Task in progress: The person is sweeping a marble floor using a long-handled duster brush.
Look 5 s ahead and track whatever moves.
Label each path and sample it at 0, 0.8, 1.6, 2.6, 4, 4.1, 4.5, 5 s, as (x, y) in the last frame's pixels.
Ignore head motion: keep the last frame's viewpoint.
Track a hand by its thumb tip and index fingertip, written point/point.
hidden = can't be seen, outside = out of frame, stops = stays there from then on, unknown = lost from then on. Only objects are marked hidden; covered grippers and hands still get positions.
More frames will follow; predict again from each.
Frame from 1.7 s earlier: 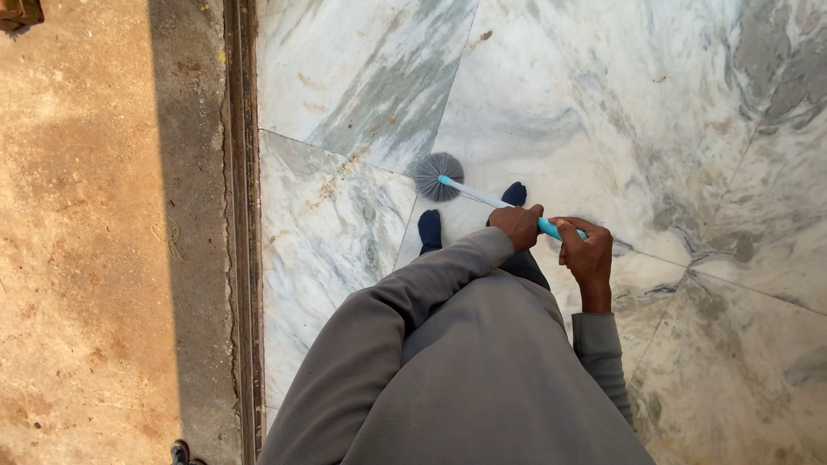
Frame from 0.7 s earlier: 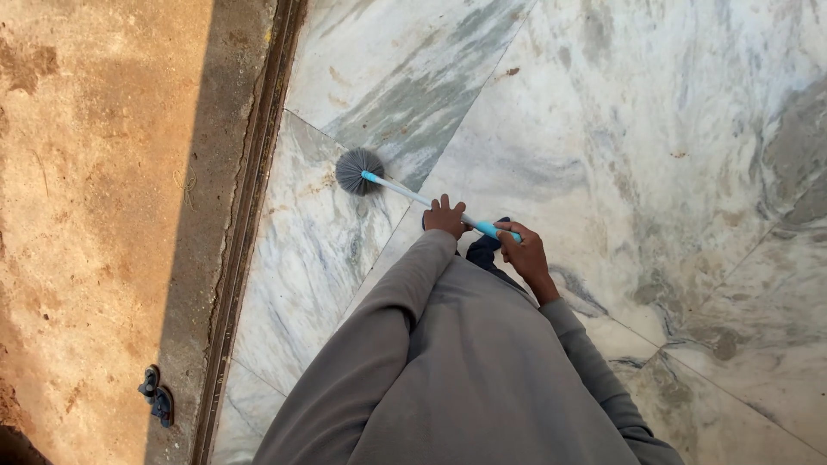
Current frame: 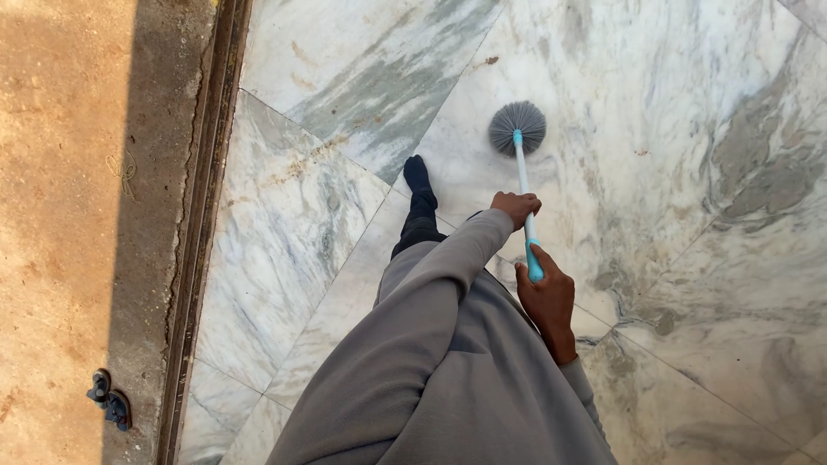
long-handled duster brush with grey bristles: (523, 178) (435, 110) (407, 116) (558, 13) outside outside outside outside
left hand: (525, 214)/(530, 214) (473, 146)/(470, 140) (471, 149)/(458, 143) (561, 83)/(552, 81) outside outside outside outside
right hand: (520, 265)/(535, 246) (488, 165)/(497, 146) (471, 155)/(469, 133) (563, 85)/(569, 75) outside outside outside outside

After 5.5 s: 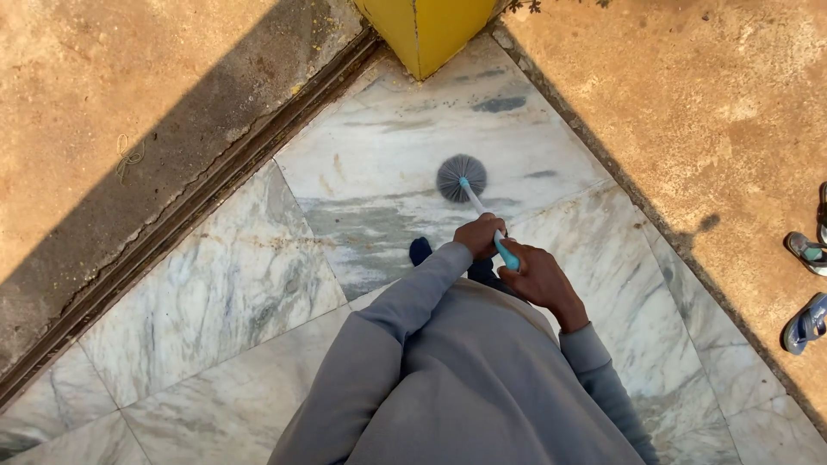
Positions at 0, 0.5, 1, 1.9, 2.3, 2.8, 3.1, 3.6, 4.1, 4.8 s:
long-handled duster brush with grey bristles: (478, 207) (480, 190) (605, 161) (418, 119) (498, 53) (397, 46) (355, 50) (340, 11) (287, 40) (275, 60)
left hand: (505, 240)/(500, 237) (513, 215)/(509, 207) (601, 210)/(601, 205) (471, 150)/(467, 140) (517, 115)/(515, 106) (437, 83)/(428, 84) (411, 77)/(402, 81) (390, 47)/(384, 48) (359, 40)/(346, 47) (335, 59)/(328, 59)
right hand: (502, 272)/(500, 249) (541, 233)/(536, 220) (611, 219)/(621, 203) (503, 130)/(492, 120) (477, 113)/(491, 92) (397, 84)/(394, 73) (376, 67)/(372, 58) (359, 28)/(352, 29) (347, 2)/(335, 2) (281, 39)/(280, 39)

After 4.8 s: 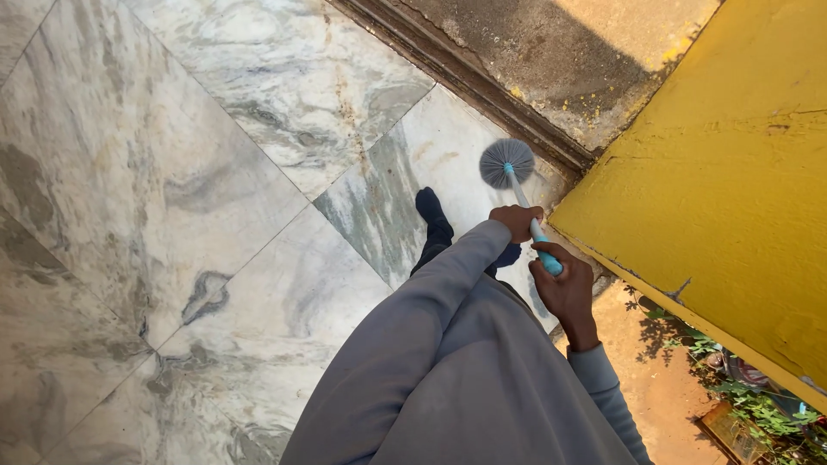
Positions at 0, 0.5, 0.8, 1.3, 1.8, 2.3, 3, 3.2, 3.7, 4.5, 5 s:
long-handled duster brush with grey bristles: (521, 198) (447, 141) (522, 202) (472, 178) (366, 92) (314, 163) (373, 146) (368, 67) outside (265, 138) outside
left hand: (537, 233)/(536, 223) (483, 184)/(481, 174) (546, 243)/(546, 229) (502, 216)/(500, 205) (429, 118)/(399, 97) (368, 164)/(403, 170) (408, 112)/(417, 117) (425, 27)/(415, 64) outside (316, 97)/(307, 111) outside
right hand: (535, 261)/(536, 248) (518, 230)/(513, 211) (545, 268)/(549, 253) (496, 235)/(494, 224) (431, 116)/(421, 107) (404, 182)/(383, 175) (400, 83)/(383, 85) (427, 10)/(409, 3) outside (269, 90)/(260, 89) (256, 13)/(248, 6)

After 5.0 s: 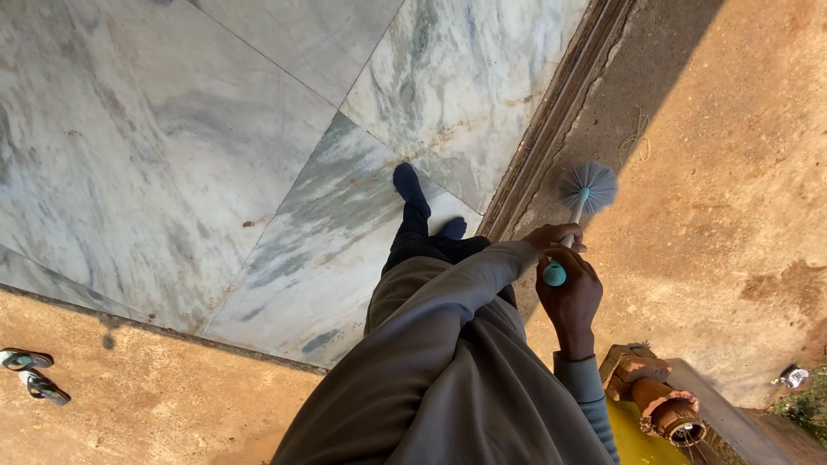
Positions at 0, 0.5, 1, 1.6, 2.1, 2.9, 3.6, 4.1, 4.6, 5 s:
long-handled duster brush with grey bristles: (576, 217) (481, 112) (581, 93) (708, 19) outside outside outside outside outside outside
left hand: (580, 248)/(575, 244) (514, 153)/(502, 144) (600, 138)/(580, 130) (677, 88)/(676, 77) (541, 16)/(540, 0) outside outside outside outside outside
right hand: (543, 261)/(548, 253) (525, 192)/(527, 176) (651, 143)/(652, 130) (746, 76)/(757, 59) outside outside outside outside outside outside

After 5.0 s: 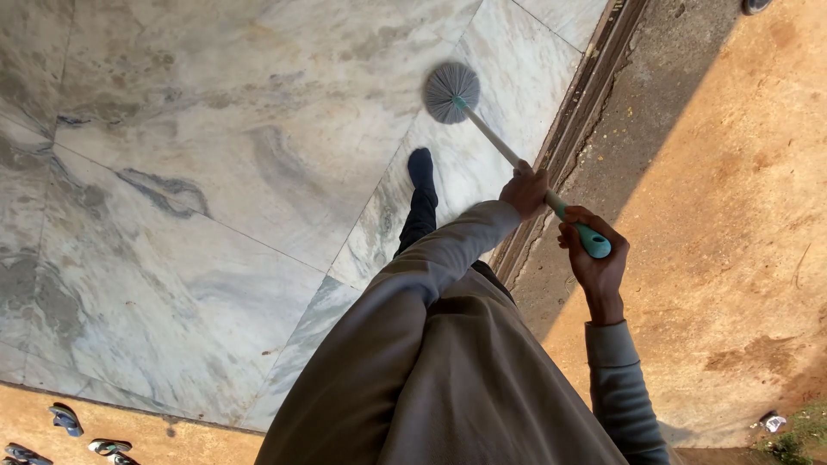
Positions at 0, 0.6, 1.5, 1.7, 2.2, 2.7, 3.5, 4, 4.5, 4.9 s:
long-handled duster brush with grey bristles: (505, 151) (578, 209) (587, 10) (682, 31) outside outside outside outside outside outside
left hand: (545, 199)/(538, 178) (570, 255)/(576, 244) (596, 79)/(597, 56) (683, 102)/(679, 82) (704, 131)/(689, 130) outside outside outside outside outside
right hand: (565, 225)/(566, 216) (538, 234)/(546, 235) (674, 80)/(679, 62) (797, 91)/(803, 75) (812, 57)/(810, 57) outside outside outside outside outside

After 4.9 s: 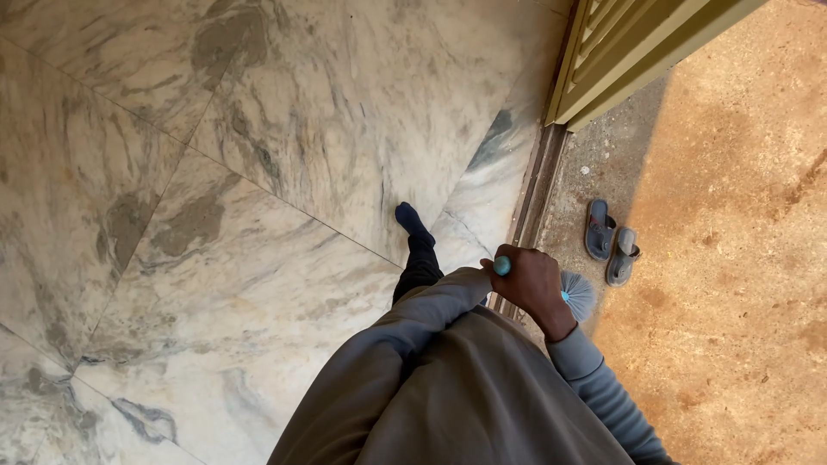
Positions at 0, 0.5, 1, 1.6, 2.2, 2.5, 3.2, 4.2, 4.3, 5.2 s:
long-handled duster brush with grey bristles: (563, 294) (439, 141) (344, 55) outside outside outside outside outside outside outside
left hand: (500, 288)/(491, 287) (458, 168)/(463, 154) (367, 108)/(359, 102) outside outside outside outside outside outside outside
right hand: (483, 266)/(501, 269) (424, 116)/(434, 116) outside outside outside outside outside outside outside outside

